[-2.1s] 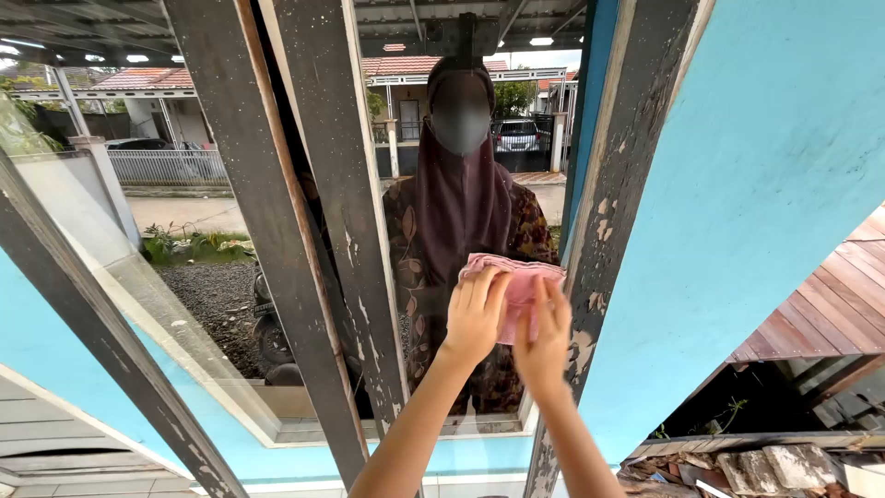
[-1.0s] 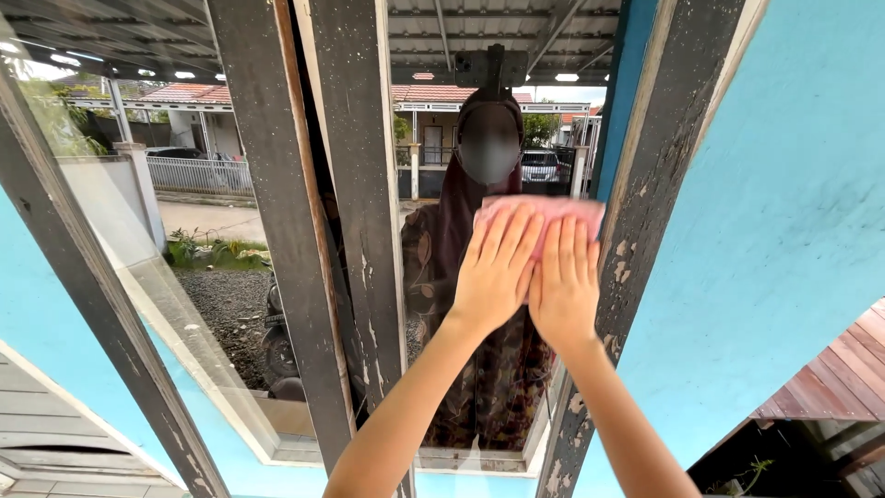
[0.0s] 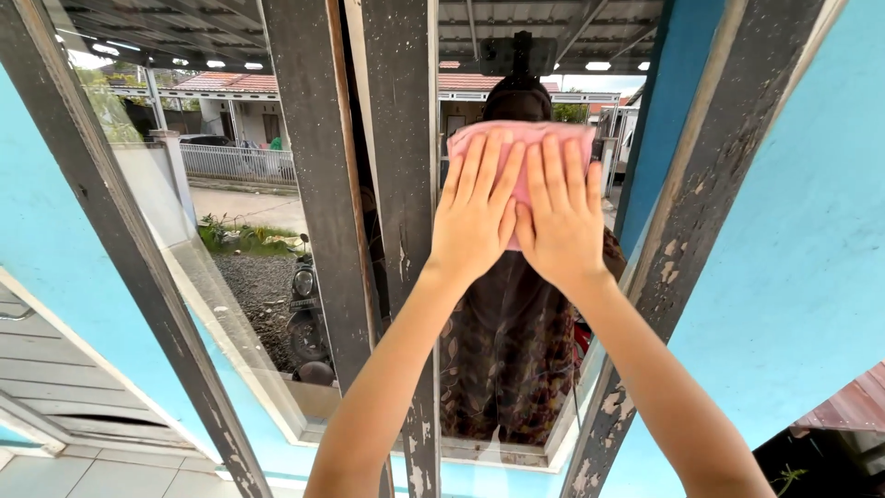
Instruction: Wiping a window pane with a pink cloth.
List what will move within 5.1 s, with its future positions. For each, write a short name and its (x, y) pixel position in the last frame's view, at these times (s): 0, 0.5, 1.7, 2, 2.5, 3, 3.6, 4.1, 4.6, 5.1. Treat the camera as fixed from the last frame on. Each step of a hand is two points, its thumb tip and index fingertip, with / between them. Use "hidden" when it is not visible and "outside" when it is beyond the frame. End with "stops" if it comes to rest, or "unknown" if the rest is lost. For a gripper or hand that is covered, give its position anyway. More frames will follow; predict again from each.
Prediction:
pink cloth: (520, 173) (492, 316) (565, 332) (573, 300) (513, 191) (493, 321) (583, 189) (569, 308) (565, 278) (499, 222)
left hand: (517, 194)/(523, 145) (498, 336)/(488, 301) (557, 357)/(579, 324) (565, 321)/(589, 289) (512, 211)/(506, 161) (499, 341)/(481, 303) (593, 201)/(598, 147) (572, 326)/(579, 287) (560, 292)/(578, 255) (509, 239)/(497, 195)
right hand: (517, 201)/(531, 148) (503, 335)/(493, 303) (555, 353)/(576, 321) (564, 321)/(590, 287) (513, 211)/(524, 162) (515, 334)/(498, 305) (596, 204)/(605, 158) (570, 329)/(580, 293) (573, 294)/(576, 258) (512, 242)/(503, 198)

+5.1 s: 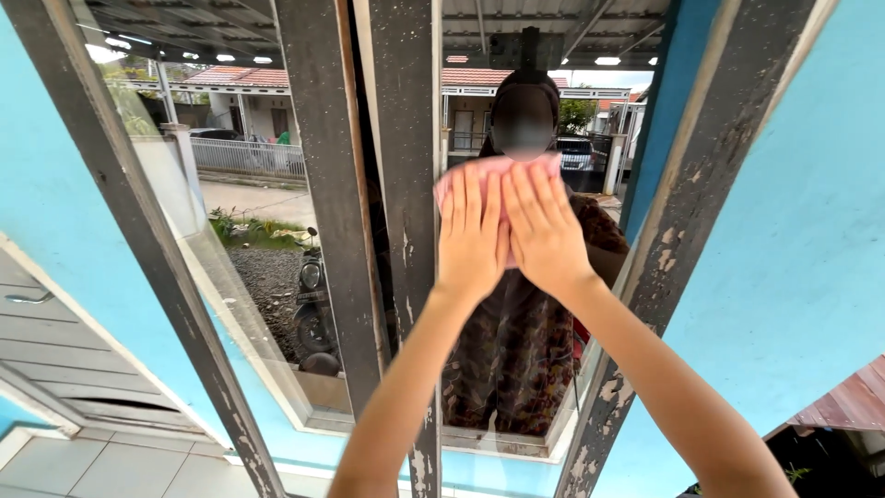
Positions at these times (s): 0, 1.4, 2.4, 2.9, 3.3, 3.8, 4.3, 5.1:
pink cloth: (499, 201) (566, 297) (491, 236) (499, 252) (584, 188) (566, 297) (556, 211) (517, 279)
left hand: (508, 218)/(497, 175) (564, 320)/(587, 286) (504, 255)/(491, 218) (520, 272)/(502, 235) (593, 214)/(606, 163) (565, 322)/(588, 287) (559, 227)/(574, 183) (515, 345)/(502, 305)
right hand: (511, 220)/(502, 177) (565, 322)/(583, 289) (505, 256)/(492, 215) (522, 267)/(503, 232) (589, 210)/(611, 165) (563, 320)/(582, 286) (556, 227)/(579, 182) (494, 293)/(484, 262)

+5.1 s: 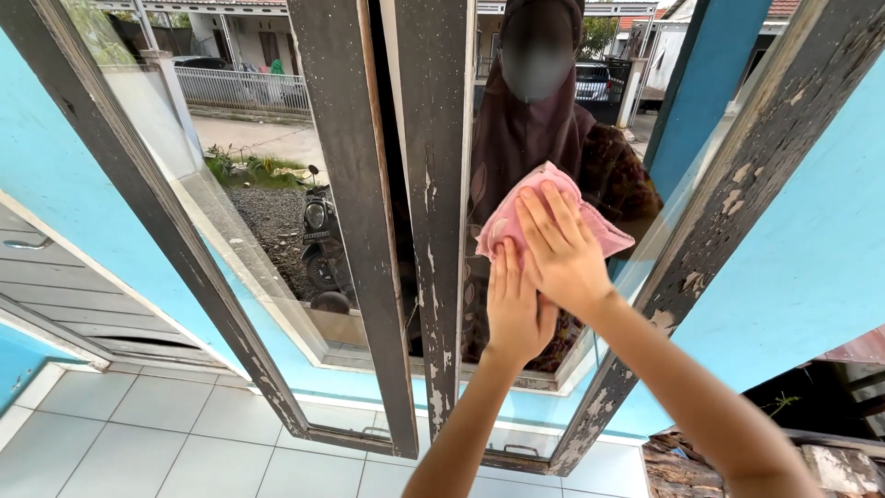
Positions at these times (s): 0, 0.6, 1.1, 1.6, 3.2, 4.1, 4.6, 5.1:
pink cloth: (550, 221) (569, 211) (563, 140) (645, 194) (605, 118) (628, 117) (603, 248) (526, 146)
left hand: (544, 294)/(531, 251) (449, 276)/(449, 251) (455, 233)/(409, 202) (462, 217)/(406, 197) (464, 228)/(420, 204) (456, 227)/(417, 202) stops
right hand: (525, 238)/(515, 203) (526, 221)/(524, 181) (505, 137)/(529, 82) (618, 190)/(630, 153) (577, 84)/(558, 89) (594, 107)/(616, 55) (577, 233)/(576, 206) (505, 159)/(514, 133)

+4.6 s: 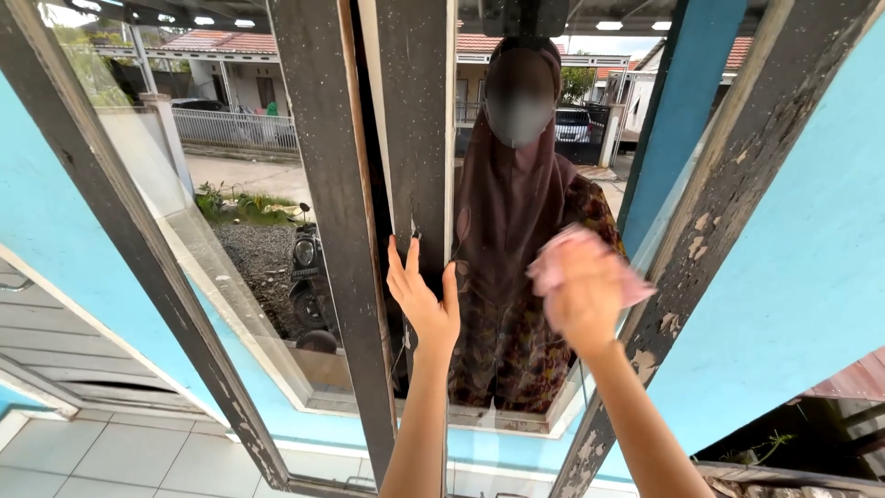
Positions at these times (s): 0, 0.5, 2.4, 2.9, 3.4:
pink cloth: (586, 277) (511, 183) (549, 312) (516, 226) (610, 267)
left hand: (449, 260)/(412, 237) (447, 263)/(411, 239) (439, 294)/(381, 272) (433, 306)/(385, 269) (440, 293)/(392, 267)
right hand: (562, 263)/(560, 238) (493, 195)/(501, 172) (578, 318)/(523, 311) (506, 212)/(477, 228) (593, 258)/(598, 233)

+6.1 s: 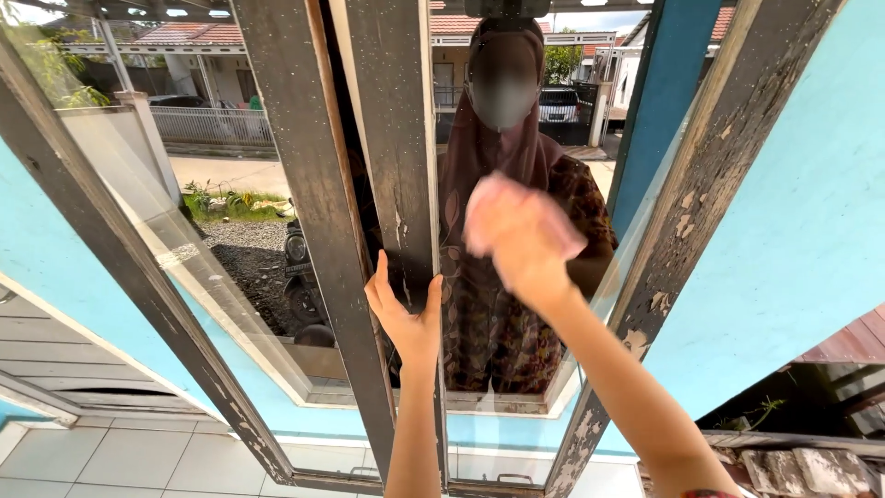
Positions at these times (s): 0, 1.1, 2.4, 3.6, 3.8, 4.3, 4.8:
pink cloth: (520, 221) (504, 302) (588, 159) (536, 138) (500, 206) (504, 338) (572, 383)
left hand: (435, 275)/(379, 253) (420, 276)/(371, 254) (432, 279)/(375, 259) (431, 281)/(374, 260) (429, 282)/(374, 262) (460, 315)/(430, 290) (527, 394)/(517, 389)
right hand: (494, 221)/(494, 216) (488, 311)/(473, 296) (584, 186)/(554, 157) (503, 150)/(524, 93) (474, 221)/(458, 186) (510, 329)/(501, 320) (607, 360)/(566, 345)

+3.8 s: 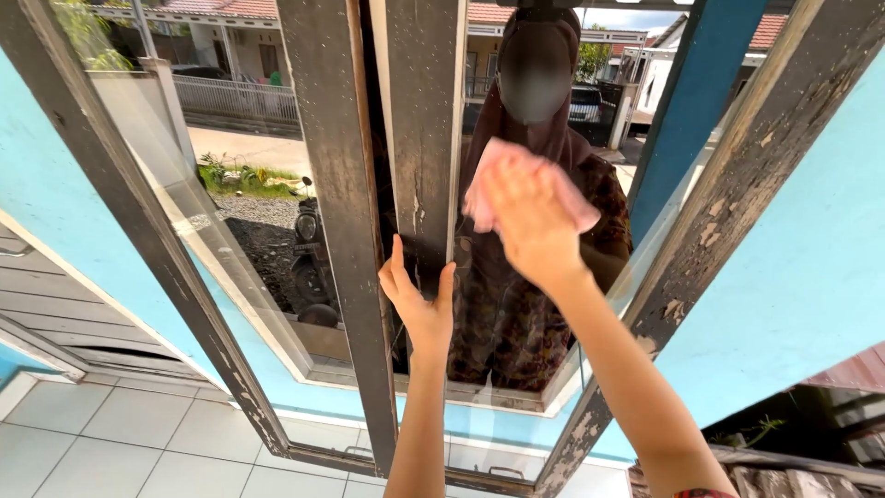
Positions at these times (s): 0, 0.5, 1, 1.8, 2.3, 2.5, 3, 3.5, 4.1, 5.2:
pink cloth: (527, 191) (518, 325) (584, 376) (499, 433) (517, 450) (519, 446) (478, 346) (595, 140) (626, 109) (601, 277)
left hand: (448, 263)/(394, 238) (477, 298)/(450, 270) (538, 382)/(528, 376) (490, 405)/(495, 399) (494, 406)/(467, 436) (510, 420)/(528, 423) (455, 328)/(479, 327) (650, 162)/(643, 137) (699, 157)/(687, 81) (626, 301)/(650, 270)
right hand: (499, 205)/(486, 168) (525, 317)/(517, 307) (622, 356)/(581, 338) (537, 431)/(542, 399) (580, 406)/(568, 410) (574, 398)/(565, 398) (627, 374)/(612, 353) (718, 251)/(781, 230) (727, 250)/(715, 241) (724, 256)/(701, 242)

